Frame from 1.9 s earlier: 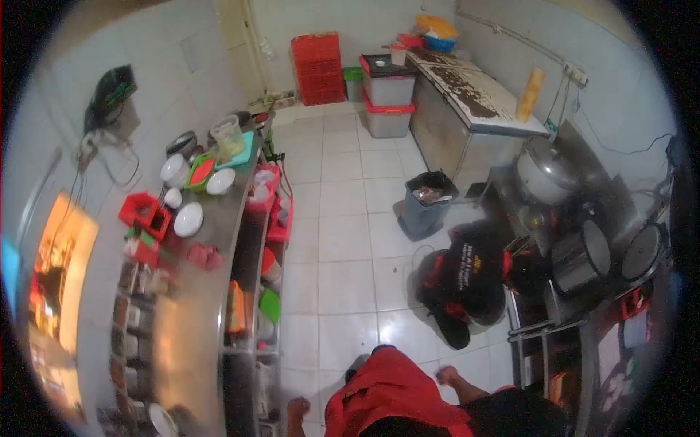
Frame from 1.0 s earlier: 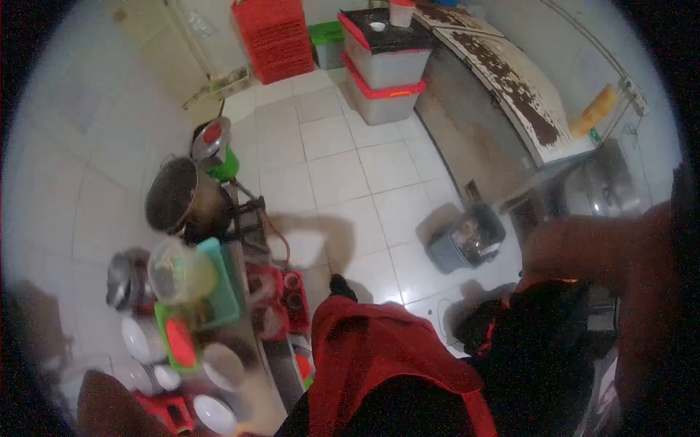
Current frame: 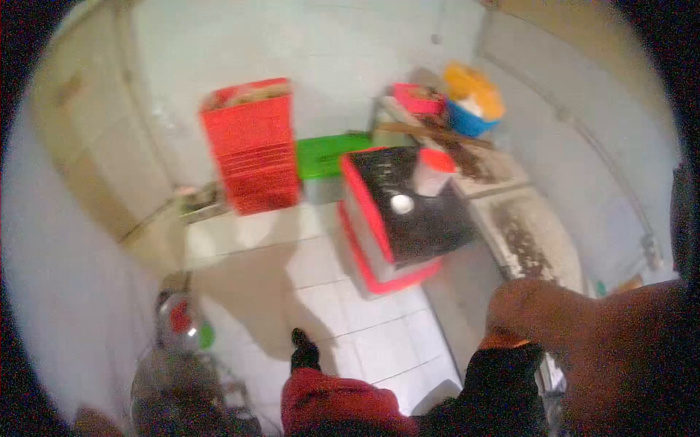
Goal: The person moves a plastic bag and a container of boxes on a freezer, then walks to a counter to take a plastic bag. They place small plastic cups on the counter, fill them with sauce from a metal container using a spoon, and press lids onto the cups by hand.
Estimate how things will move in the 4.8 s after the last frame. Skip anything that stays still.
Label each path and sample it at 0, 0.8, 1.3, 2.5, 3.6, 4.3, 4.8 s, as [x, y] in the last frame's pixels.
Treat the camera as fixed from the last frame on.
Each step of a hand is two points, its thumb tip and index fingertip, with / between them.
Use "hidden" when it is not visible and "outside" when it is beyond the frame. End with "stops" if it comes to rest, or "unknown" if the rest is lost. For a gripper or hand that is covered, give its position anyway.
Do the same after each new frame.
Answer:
plastic bag of orange boxes: [475, 90] [475, 90] [475, 90] [477, 97] [481, 127] [476, 189] [474, 179]
left hand: outside/[109, 416] [254, 87]/[254, 79] [274, 65]/[273, 62] [391, 76]/[392, 79] [451, 86]/[454, 86] [455, 95]/[456, 96] [477, 93]/[479, 90]

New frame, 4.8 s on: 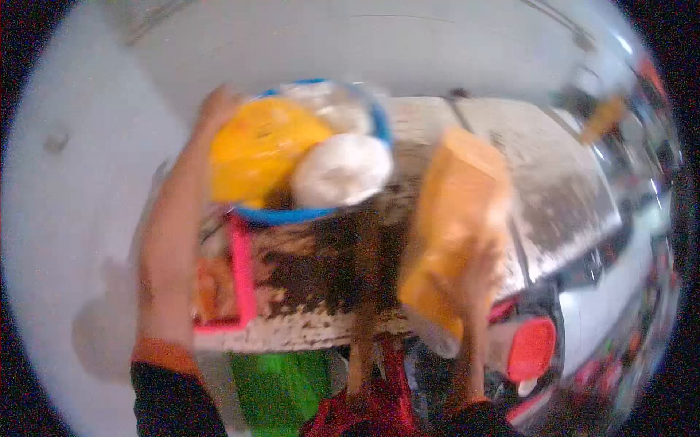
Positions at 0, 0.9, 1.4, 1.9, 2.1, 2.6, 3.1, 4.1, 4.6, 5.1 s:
plastic bag of orange boxes: [457, 235] [460, 225] [458, 214] stops
clear bag of stacked plastic cups: hidden [132, 29] outside outside outside [592, 432] hidden hidden [666, 274] [666, 234]
right hand: [430, 273]/[480, 235] [432, 348]/[505, 299] outside outside outside [592, 431]/[592, 429] unknown

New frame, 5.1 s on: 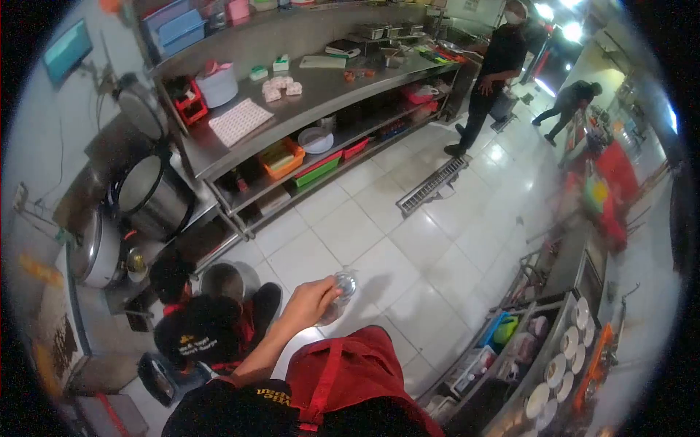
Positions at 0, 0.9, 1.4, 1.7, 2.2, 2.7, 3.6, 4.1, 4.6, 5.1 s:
clear bag of stacked plastic cups: [339, 295] [360, 93] [342, 55] [341, 51] [332, 50] [332, 52] [389, 36] [400, 43] stops
black-handled scissors: hidden hidden hidden hidden hidden outside [421, 46] [420, 36] [414, 29] [415, 28]
left hand: [342, 289]/[332, 290] [357, 88]/[353, 91] [337, 52]/[334, 55] [338, 48]/[335, 51] [331, 48]/[329, 51] [325, 47]/[322, 49] [385, 31]/[387, 30] [394, 39]/[397, 39] [396, 38]/[400, 37] [400, 38]/[403, 38]
right hand: [395, 407]/[392, 408] [418, 135]/[419, 136] [405, 119]/[406, 119] [355, 3]/[352, 1] outside outside [428, 73]/[430, 68] [422, 57]/[428, 52] [418, 49]/[421, 45] [419, 50]/[423, 49]

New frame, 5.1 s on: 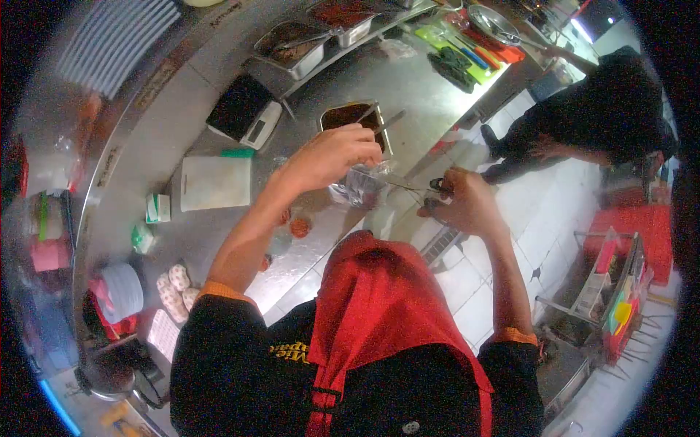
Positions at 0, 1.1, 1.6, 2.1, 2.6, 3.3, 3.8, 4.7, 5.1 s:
clear bag of stacked plastic cups: [358, 186] [357, 176] [349, 175] [332, 177] [330, 192] [338, 201] [373, 198] [369, 155] [358, 160]
black-handled scissors: [423, 190] [381, 180] [373, 177] [362, 178] [350, 186] [407, 129] [397, 123] stops
strip of clear plastic: hidden hidden [358, 137] [274, 68] hidden hidden hidden hidden hidden
left hand: [363, 159]/[372, 157] [352, 140]/[358, 138] [344, 127]/[346, 126] [280, 94]/[288, 93] [302, 158]/[303, 158] [307, 167]/[304, 164] [350, 194]/[349, 186] [88, 101]/[74, 92] [104, 88]/[91, 88]
right hand: [428, 211]/[446, 191] [385, 196]/[404, 182] [381, 192]/[397, 180] [375, 193]/[396, 183] [371, 202]/[372, 183] [406, 143]/[416, 137] [364, 221]/[369, 192] [368, 189]/[384, 156] [359, 203]/[377, 161]

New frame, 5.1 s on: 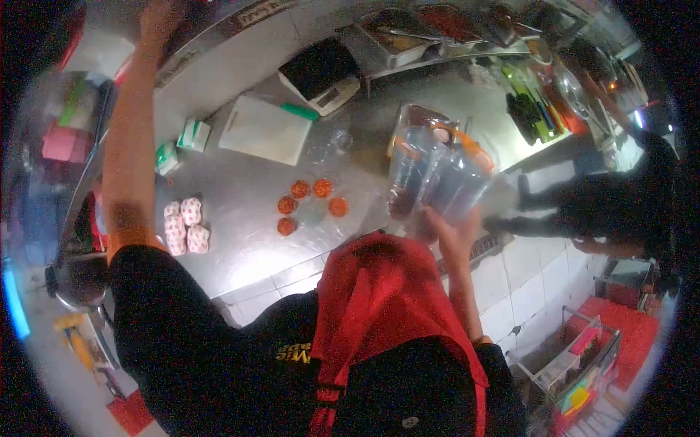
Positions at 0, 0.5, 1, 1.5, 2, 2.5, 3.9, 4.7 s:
clear bag of stacked plastic cups: [437, 169] [416, 180] [421, 181] [420, 177] [415, 189] [399, 177] [414, 171] [420, 170]
crumpled clear bag with orange print: [162, 18] [169, 16] [176, 13] [147, 16] [364, 230] [400, 214] [408, 216] [406, 216]
left hand: outside outside [183, 16]/outside [151, 40]/[143, 34] [334, 222]/[327, 229] [393, 205]/[393, 170] [389, 199]/[397, 179] [399, 196]/[395, 183]
right hand: [425, 209]/[452, 178] [412, 212]/[436, 183] [411, 212]/[434, 183] [409, 214]/[438, 177] [402, 215]/[412, 198] [410, 198]/[425, 182] [441, 171]/[445, 168] [456, 164]/[458, 157]

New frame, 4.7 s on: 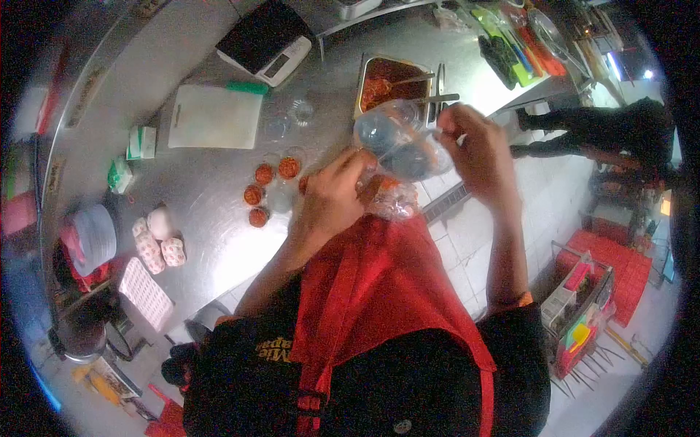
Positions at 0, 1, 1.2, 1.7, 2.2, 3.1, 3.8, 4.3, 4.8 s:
clear bag of stacked plastic cups: [401, 142] [378, 141] [379, 136] [384, 144] [382, 143] [383, 134] [359, 168] [276, 108] hidden
crumpled clear bag with orange print: [392, 199] [387, 191] [389, 192] [394, 197] [392, 194] [389, 192] [377, 231] [296, 261] [37, 217]
small clear plastic cup: hidden [309, 99] [284, 75] [284, 75] [284, 75] [284, 75] hidden hidden hidden
small clear plastic cup: hidden hidden hidden hidden hidden [422, 116] [316, 58] hidden hidden
left hand: [379, 175]/[372, 161] [364, 176]/[361, 160] [368, 176]/[366, 159] [374, 179]/[373, 160] [372, 179]/[370, 158] [377, 174]/[368, 161] [369, 219]/[361, 201] [287, 199]/[264, 189] unknown
right hand: [443, 130]/[446, 122] [408, 128]/[382, 112] [414, 133]/[394, 119] [422, 135]/[411, 124] [419, 138]/[415, 133] [440, 116]/[438, 108] [342, 90]/[343, 70] [339, 215]/[335, 43] unknown

